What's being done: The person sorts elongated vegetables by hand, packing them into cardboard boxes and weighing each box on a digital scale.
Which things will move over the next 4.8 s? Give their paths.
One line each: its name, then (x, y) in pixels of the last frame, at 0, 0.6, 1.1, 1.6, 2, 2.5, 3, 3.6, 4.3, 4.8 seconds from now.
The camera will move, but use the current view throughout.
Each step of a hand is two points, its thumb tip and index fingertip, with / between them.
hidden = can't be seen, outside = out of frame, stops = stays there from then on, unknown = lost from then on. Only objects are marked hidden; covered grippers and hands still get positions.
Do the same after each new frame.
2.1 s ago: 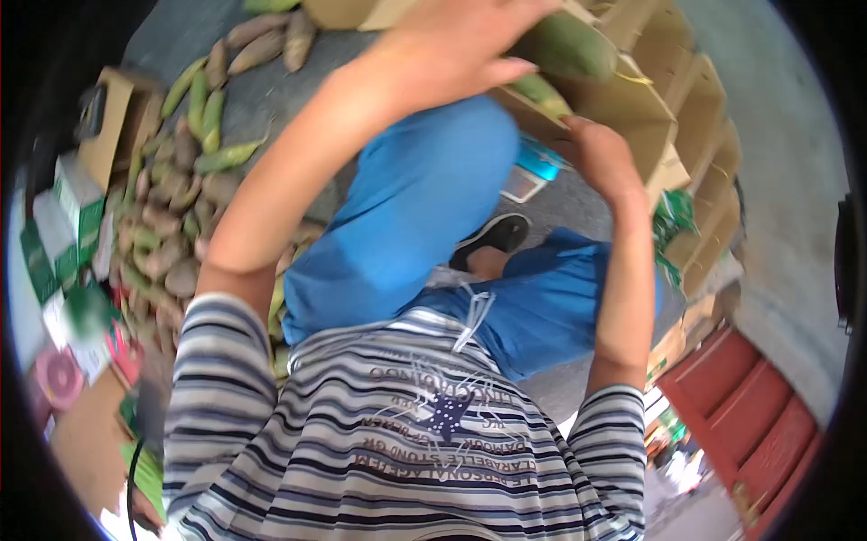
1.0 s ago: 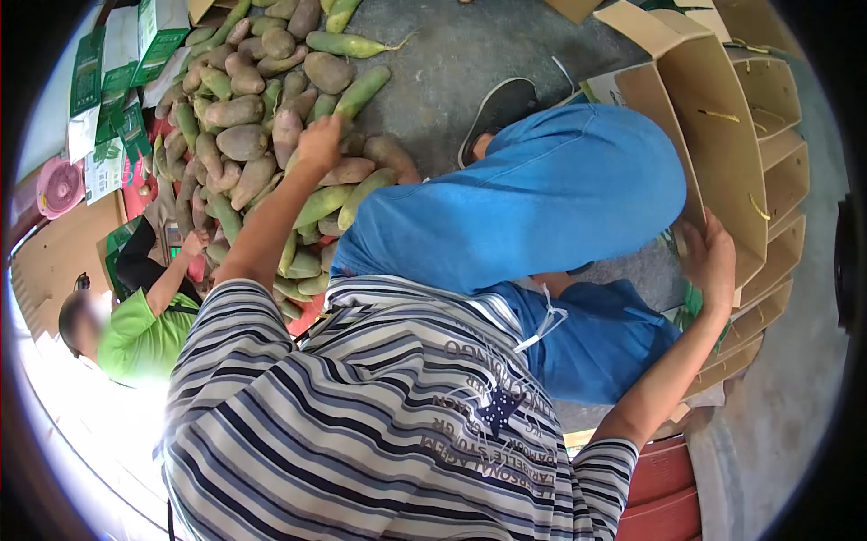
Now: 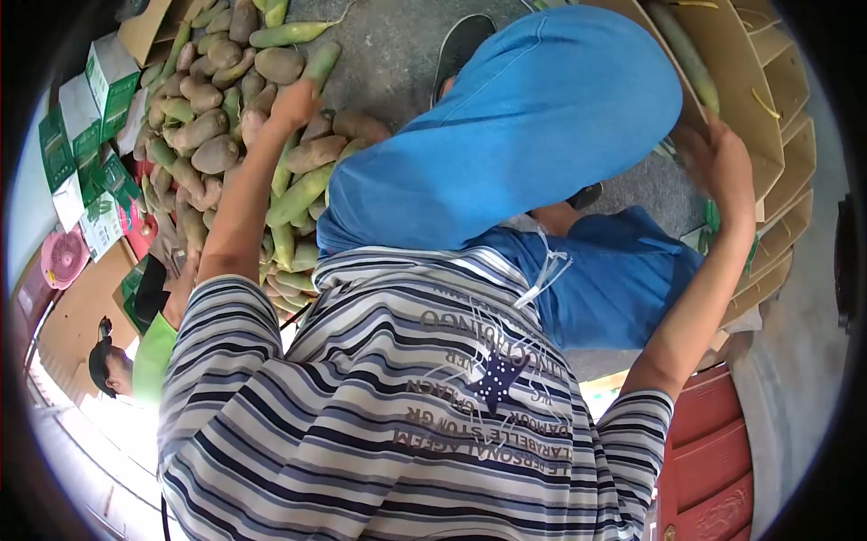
cardboard box with green print and yellow handles: (704, 88) (668, 65) (634, 68) (642, 60) (647, 55) (648, 88) (639, 35) (662, 203) (540, 360) (542, 361)
cardboard box with green print and yellow handles: hidden hidden hidden hidden hidden hidden hidden (720, 332) (720, 332) (732, 320)
oblong pinkish-brown radish: hidden (335, 60) (444, 31) (607, 32) (708, 63) (712, 64) (716, 65) (716, 65) hidden hidden
left hand: (320, 100)/(313, 90) (345, 81)/(333, 56) unknown
right hand: (687, 132)/(692, 110) (759, 111)/(764, 105) (712, 135)/(716, 146) unknown

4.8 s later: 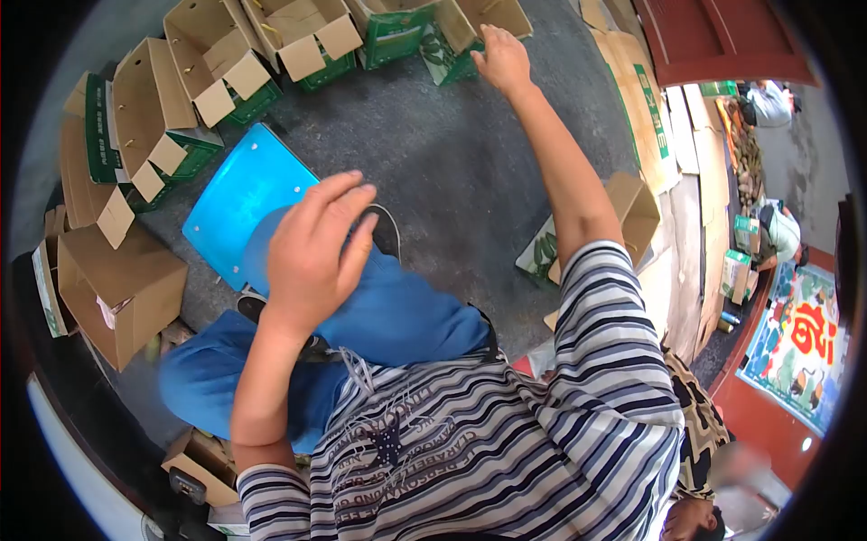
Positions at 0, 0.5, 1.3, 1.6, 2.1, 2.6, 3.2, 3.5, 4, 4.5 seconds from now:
cardboard box with green print and yellow handles: (471, 34) (480, 102) (320, 153) (157, 312) (161, 337) (175, 306) (171, 286) (169, 282) (184, 270) (193, 250)
large green radish: hidden hidden hidden hidden hidden (239, 462) (307, 370) (299, 376) (162, 387) (173, 454)
left hand: (367, 221)/(367, 192) (362, 222)/(365, 196) (124, 278)/(112, 267) (92, 319)/(81, 315) (91, 343)/(78, 344) (140, 404)/(129, 404) (296, 398)/(277, 378) (291, 392)/(282, 383) (177, 413)/(158, 413) (149, 345)/(129, 337)
right hand: (476, 51)/(483, 31) (405, 134)/(413, 129) (393, 174)/(392, 152) (219, 231)/(202, 215) (219, 270)/(191, 260) (212, 278)/(204, 259) (221, 255)/(210, 250) (220, 261)/(211, 253) (220, 251)/(217, 249) (224, 254)/(210, 247)

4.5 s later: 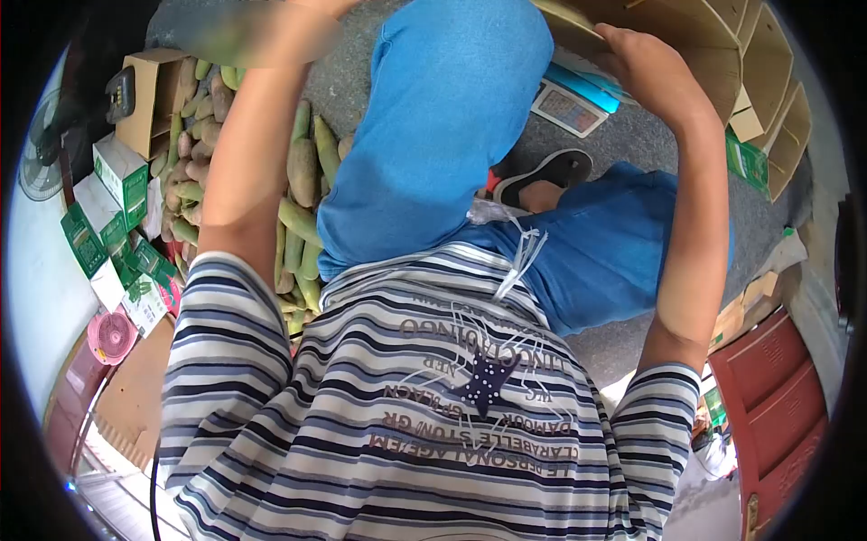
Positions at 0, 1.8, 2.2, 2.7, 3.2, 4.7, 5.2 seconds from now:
cardboard box with green print and yellow handles: (614, 358) (614, 358) (614, 358) (614, 358) (614, 358) (688, 310) (719, 283)
cardboard box with green print and yellow handles: (650, 41) (663, 46) (649, 34) (591, 12) (618, 21) (641, 36) (649, 28)
tapered green radish: (301, 223) (301, 223) (312, 217) (279, 46) (651, 19) (571, 7) (571, 7)
left hand: outside outside (319, 196)/(296, 198) (305, 73)/(263, 58) outside (600, 58)/(609, 37) (605, 53)/(609, 35)
right hand: (611, 59)/(603, 31) (609, 57)/(601, 33) (605, 54)/(598, 32) (611, 54)/(602, 34) (608, 55)/(600, 46) (655, 325)/(663, 330) (688, 295)/(697, 301)

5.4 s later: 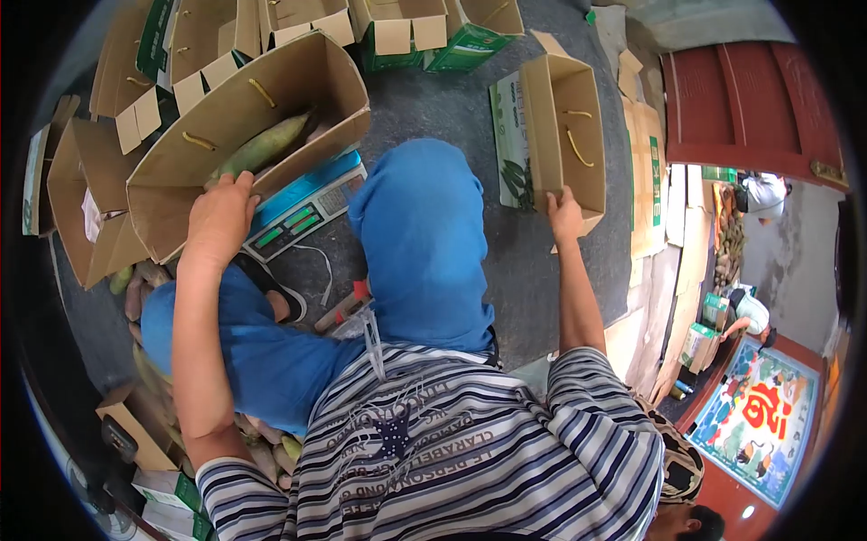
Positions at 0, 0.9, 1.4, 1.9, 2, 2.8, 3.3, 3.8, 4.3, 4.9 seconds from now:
cardboard box with green print and yellow handles: (553, 138) (510, 59) (383, 132) stops
cardboard box with green print and yellow handles: (251, 142) (223, 173) (196, 181) (210, 172) (210, 174) (227, 167) (242, 144) (235, 154) (250, 154) (237, 196)
stubby brown radish: (218, 401) (218, 401) (218, 401) (218, 401) (220, 397) (195, 370) hidden hidden hidden hidden
left hand: (252, 198)/(245, 184) (239, 209)/(242, 195) (250, 203)/(251, 194) (185, 359)/(176, 360) (222, 388)/(213, 387) (210, 361)/(194, 365) (126, 247)/(96, 232) (182, 315)/(170, 309) (281, 350)/(268, 344) (288, 364)/(275, 364)
right hand: (551, 193)/(562, 190) (520, 54)/(531, 41) (263, 192)/(253, 177) (265, 190)/(257, 177) (263, 191)/(255, 178) (270, 177)/(265, 163) (273, 176)/(266, 162) (266, 189)/(259, 175) (266, 186)/(261, 170) (269, 194)/(276, 169)

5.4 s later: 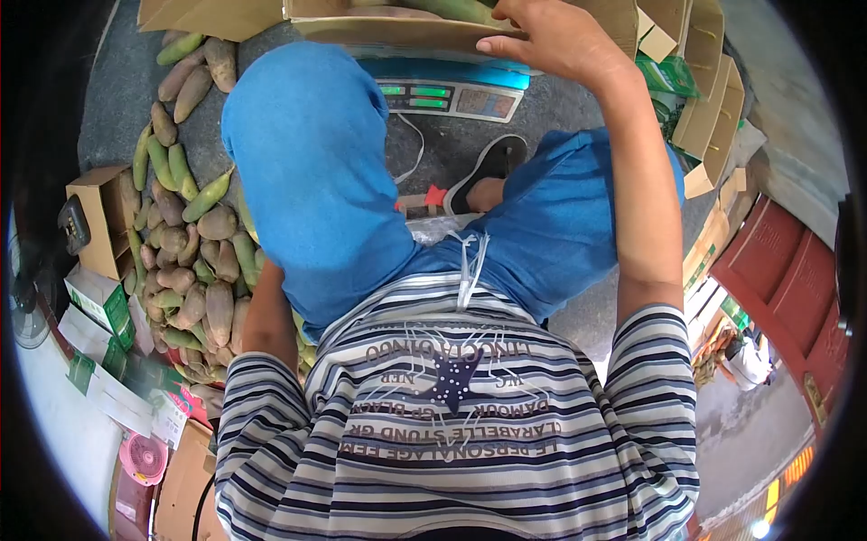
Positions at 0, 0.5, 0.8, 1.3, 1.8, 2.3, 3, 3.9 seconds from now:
cardboard box with green print and yellow handles: (454, 24) (460, 4) (475, 1) outside outside (469, 12) (462, 28) (462, 22)
green radish with a thin root: hidden (169, 32) outside outside stops
plump brown radish: (297, 215) (297, 215) (297, 215) (297, 215) (299, 213) (246, 161) outside outside
greenish-brown radish: hidden hidden hidden hidden hidden hidden (212, 116) (159, 42)
left hand: (297, 225)/(283, 221) (204, 47)/(160, 24) outside (256, 187)/(253, 185) (318, 212)/(293, 215) (253, 155)/(241, 156) (234, 119)/(203, 117) (203, 30)/(182, 5)
right hand: (489, 40)/(516, 23) (494, 48)/(502, 30) (498, 47)/(504, 32) (473, 43)/(487, 19) (457, 30)/(477, 9) (465, 28)/(494, 14) (495, 26)/(531, 33) (493, 53)/(519, 38)

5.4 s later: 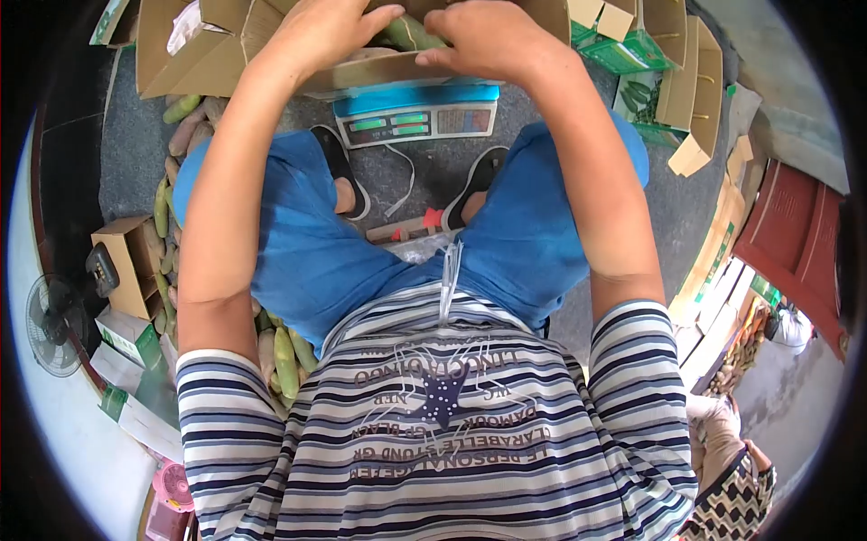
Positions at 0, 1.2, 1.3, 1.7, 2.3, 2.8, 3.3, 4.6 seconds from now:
cardboard box with green print and yellow handles: (677, 97) (677, 97) (677, 97) (677, 97) (677, 97) (677, 97) (677, 97) (653, 208)
cardboard box with green print and yellow handles: (406, 47) (434, 19) (435, 16) (388, 2) (538, 50) (603, 276) (612, 327) (649, 335)
greenish-brown radish: (406, 32) (374, 19) (374, 19) (374, 19) (374, 19) hidden hidden hidden
left hand: (400, 11)/outside (379, 69)/(382, 57) (379, 68)/(381, 57) (378, 72)/(385, 55) (452, 57)/(451, 59) (645, 245)/(654, 239) (446, 9)/outside (429, 58)/(432, 38)
right hand: (430, 59)/(454, 40) (399, 40)/(404, 33) (388, 31)/(395, 25) outside (537, 16)/(542, 7) (628, 310)/(627, 315) (627, 356)/(630, 361) (620, 218)/(627, 222)

